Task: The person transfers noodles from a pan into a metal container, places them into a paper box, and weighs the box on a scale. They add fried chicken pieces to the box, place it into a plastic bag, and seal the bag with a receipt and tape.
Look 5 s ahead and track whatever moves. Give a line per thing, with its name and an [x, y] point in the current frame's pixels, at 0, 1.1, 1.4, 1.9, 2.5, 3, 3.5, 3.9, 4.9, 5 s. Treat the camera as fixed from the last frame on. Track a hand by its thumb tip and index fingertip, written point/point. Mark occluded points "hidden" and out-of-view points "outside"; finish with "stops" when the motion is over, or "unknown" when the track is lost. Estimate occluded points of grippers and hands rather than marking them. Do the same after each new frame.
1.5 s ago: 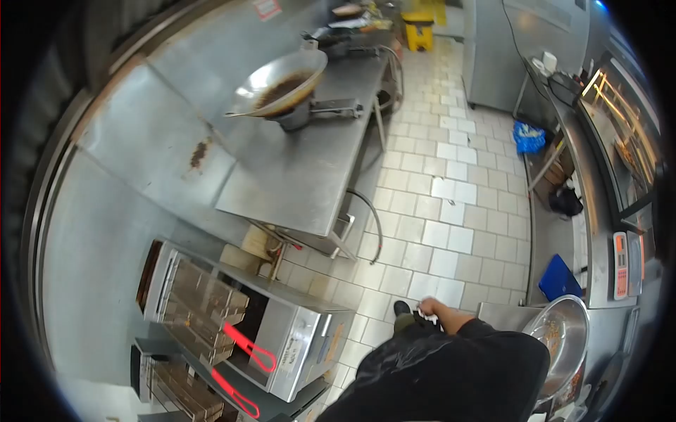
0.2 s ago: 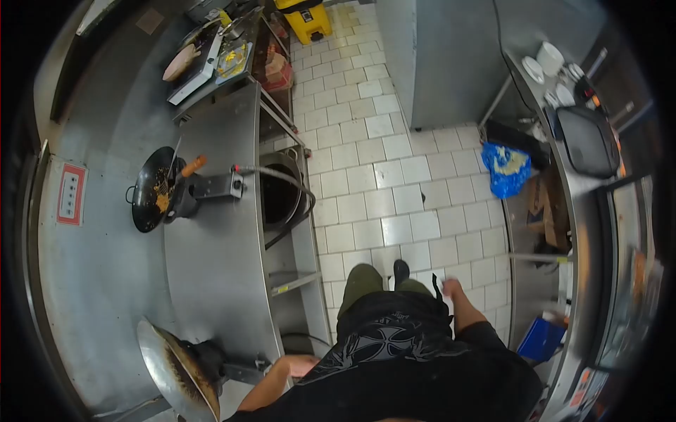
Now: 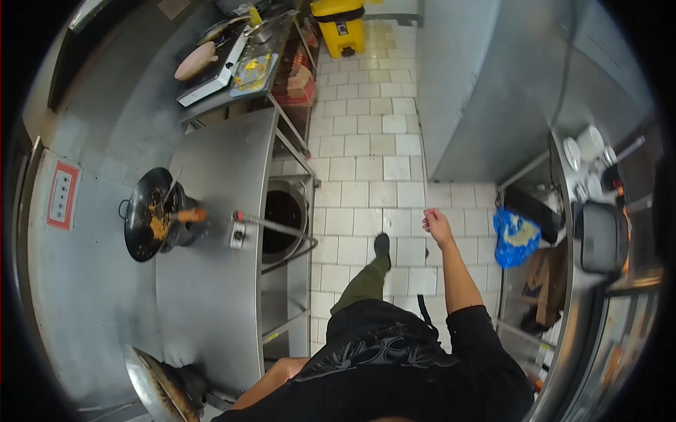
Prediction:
square metal container: [260, 35] [260, 35] [260, 35] [260, 35] [260, 35] [261, 33] [258, 33] [231, 25] [226, 37] [225, 37]
metal tongs: hidden hidden [250, 14] [248, 2] [215, 22] [214, 23] [220, 15] [210, 30] [219, 20] [219, 21]
left hand: [318, 379]/[324, 376] [287, 41]/[288, 42] [251, 20]/[249, 20] [244, 28]/[242, 29] [253, 30]/[251, 32] [257, 32]/[260, 35] [259, 31]/[262, 31] [234, 21]/[236, 20] [236, 28]/[233, 32] [234, 29]/[231, 33]
right hand: [427, 214]/[423, 218] [315, 17]/[318, 20] [264, 18]/[264, 19] [263, 6]/[263, 7] [216, 25]/[217, 26] [219, 25]/[218, 27] [224, 16]/[223, 17] [213, 32]/[209, 33] [221, 23]/[221, 25] [222, 24]/[222, 25]

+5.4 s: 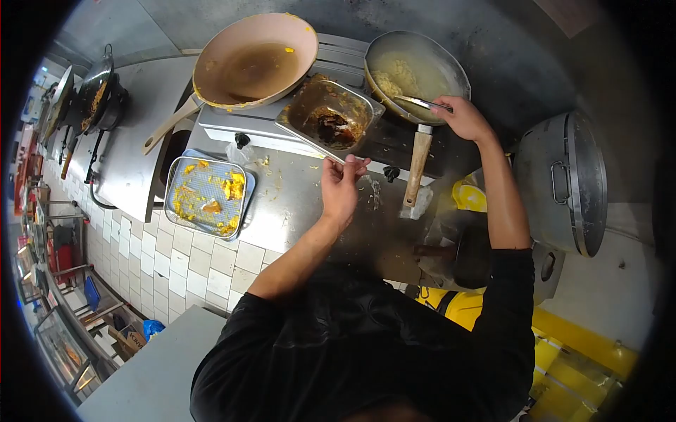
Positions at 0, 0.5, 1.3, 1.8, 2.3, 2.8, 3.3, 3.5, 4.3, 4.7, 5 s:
square metal container: [330, 118] [340, 120] [347, 115] stops
metal tongs: [416, 102] [425, 84] [424, 91] [417, 96] [413, 86] [410, 98] [438, 82] [445, 78] [423, 98] [410, 98] [423, 104]
yellow noodles: [394, 80] [398, 81] [378, 89] [370, 108] [367, 109] [363, 110] [360, 116] [361, 115] [357, 117] stops
left hand: [351, 158]/[350, 159] [313, 144]/[320, 153] [338, 147]/[344, 150] [339, 148]/[343, 153] [341, 148]/[344, 155] [338, 150]/[344, 153] [341, 151]/[343, 160] [340, 152]/[343, 160] [339, 154]/[345, 156] [336, 157]/[344, 155] [338, 154]/[341, 160]
right hand: [434, 111]/[436, 109] [438, 92]/[439, 80] [447, 102]/[435, 100] [445, 121]/[438, 100] [430, 98]/[426, 85] [431, 116]/[423, 98] [479, 114]/[478, 103] [457, 92]/[457, 86] [446, 116]/[440, 101] [432, 116]/[429, 102] [439, 126]/[438, 106]

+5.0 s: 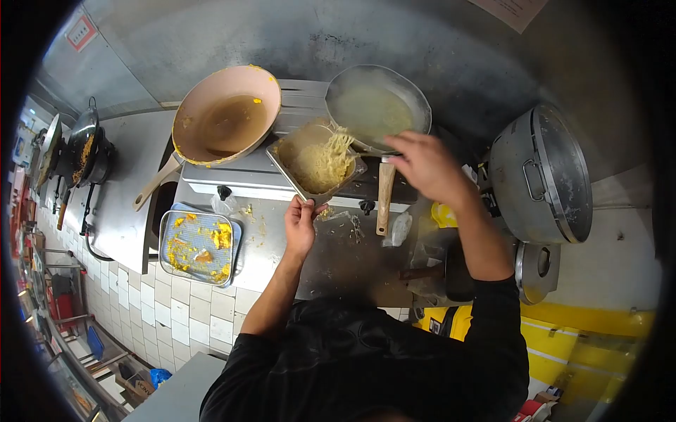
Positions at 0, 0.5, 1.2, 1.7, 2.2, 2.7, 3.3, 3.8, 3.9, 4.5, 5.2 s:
square metal container: [316, 161] [316, 162] [316, 163] [313, 162] [304, 167] [268, 256] [160, 357] [123, 345] [113, 341] [72, 322] [45, 278]
metal tongs: [368, 147] [371, 132] [384, 143] [353, 171] [321, 179] [294, 233] [169, 356] [120, 331] [117, 341] [73, 317] [37, 272]
yellow noodles: [323, 164] [324, 163] [326, 163] [320, 166] [305, 171] [263, 263] [166, 364] [125, 348] [115, 345] [73, 324] [45, 280]
left hand: [310, 199]/[313, 204] [309, 201]/[315, 199] [312, 199]/[312, 205] [319, 199]/[317, 193] [311, 203]/[309, 192] [261, 300]/[255, 304] [173, 376]/[173, 376] [135, 364]/[135, 365] [122, 357]/[122, 357] [78, 333]/[78, 333] [47, 288]/[47, 288]
right hand: [394, 159]/[391, 140] [393, 139]/[390, 132] [410, 149]/[406, 137] [369, 176]/[370, 171] [341, 181]/[340, 173] [305, 242]/[299, 230] [164, 346]/[170, 342] [117, 331]/[120, 323] [111, 334]/[115, 327] [70, 313]/[72, 308] [36, 269]/[36, 266]

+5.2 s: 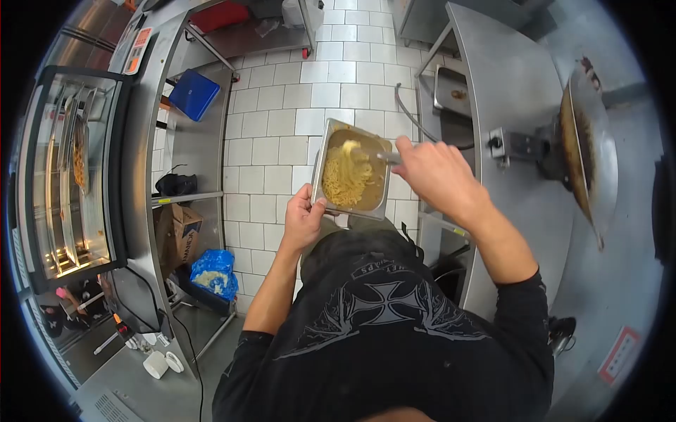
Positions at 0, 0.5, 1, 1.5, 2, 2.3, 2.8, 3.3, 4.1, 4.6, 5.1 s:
square metal container: [353, 169] [352, 44] outside outside outside outside outside outside outside outside outside
metal tongs: [378, 156] [356, 39] outside outside outside outside outside outside outside outside outside
yellow noodles: [345, 174] [346, 53] outside outside outside outside outside outside outside outside outside
left hand: [324, 200]/[324, 201] [331, 32]/[334, 33] outside outside outside outside outside outside outside outside outside
right hand: [400, 174]/[410, 163] [374, 19]/[370, 18] outside outside outside outside outside outside outside outside outside

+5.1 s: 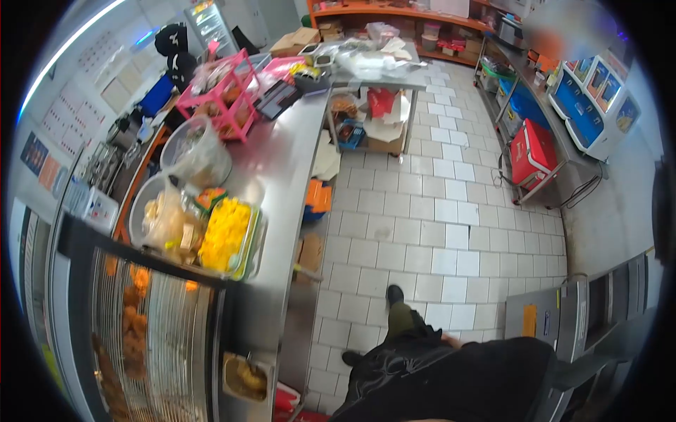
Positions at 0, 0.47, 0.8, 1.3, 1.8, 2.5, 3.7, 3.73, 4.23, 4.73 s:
long paper receipt: hidden [405, 64] [405, 64] [405, 64] [382, 42] [382, 43] [377, 39] [377, 39] [377, 39] hidden
left hand: [358, 376]/[351, 371] [387, 308]/[382, 310] [362, 236]/[361, 243] [368, 100]/[369, 105] [387, 37]/[382, 36] [383, 46]/[384, 48] [374, 68]/[367, 68] [372, 72]/[366, 72] [388, 145]/[392, 158] [387, 187]/[392, 193]
right hand: [437, 339]/[434, 337] [456, 220]/[454, 224] [411, 182]/[410, 187] [387, 66]/[390, 66] [383, 31]/[380, 29] [376, 30]/[373, 27] [392, 58]/[390, 57] [393, 58]/[390, 57] [382, 57]/[379, 57] [354, 91]/[353, 94]

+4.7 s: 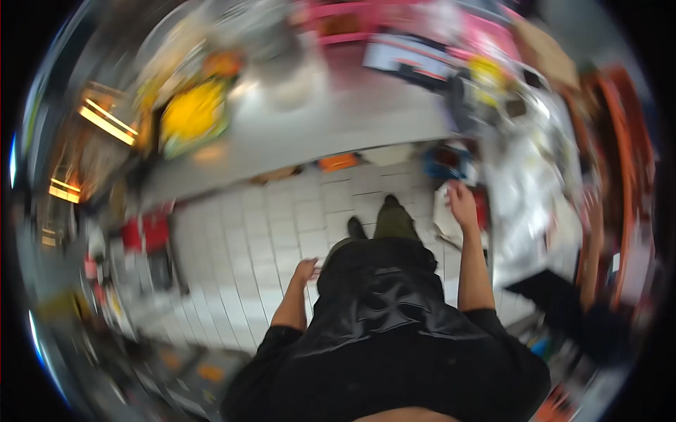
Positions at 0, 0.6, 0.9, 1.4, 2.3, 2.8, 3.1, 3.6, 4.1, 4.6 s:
red and white paper box: hidden hidden hidden hidden [84, 266] [85, 261] [86, 257] [86, 257] [70, 236] [99, 207]
left hand: [318, 258]/[319, 262] [321, 345]/[336, 342] [376, 391]/[384, 386] [270, 333]/[280, 333] [108, 277]/[107, 276] [99, 249]/[101, 248] [97, 250]/[98, 250] [88, 247]/[89, 249] [81, 241]/[78, 235] [112, 209]/[110, 202]
right hand: [449, 187]/[448, 183] [343, 195]/[348, 198] [288, 199]/[294, 196] [235, 256]/[239, 256] [140, 271]/[142, 266] [95, 267]/[93, 252] [94, 267]/[93, 253] [93, 269]/[89, 253] [96, 253]/[95, 249] [117, 206]/[121, 200]

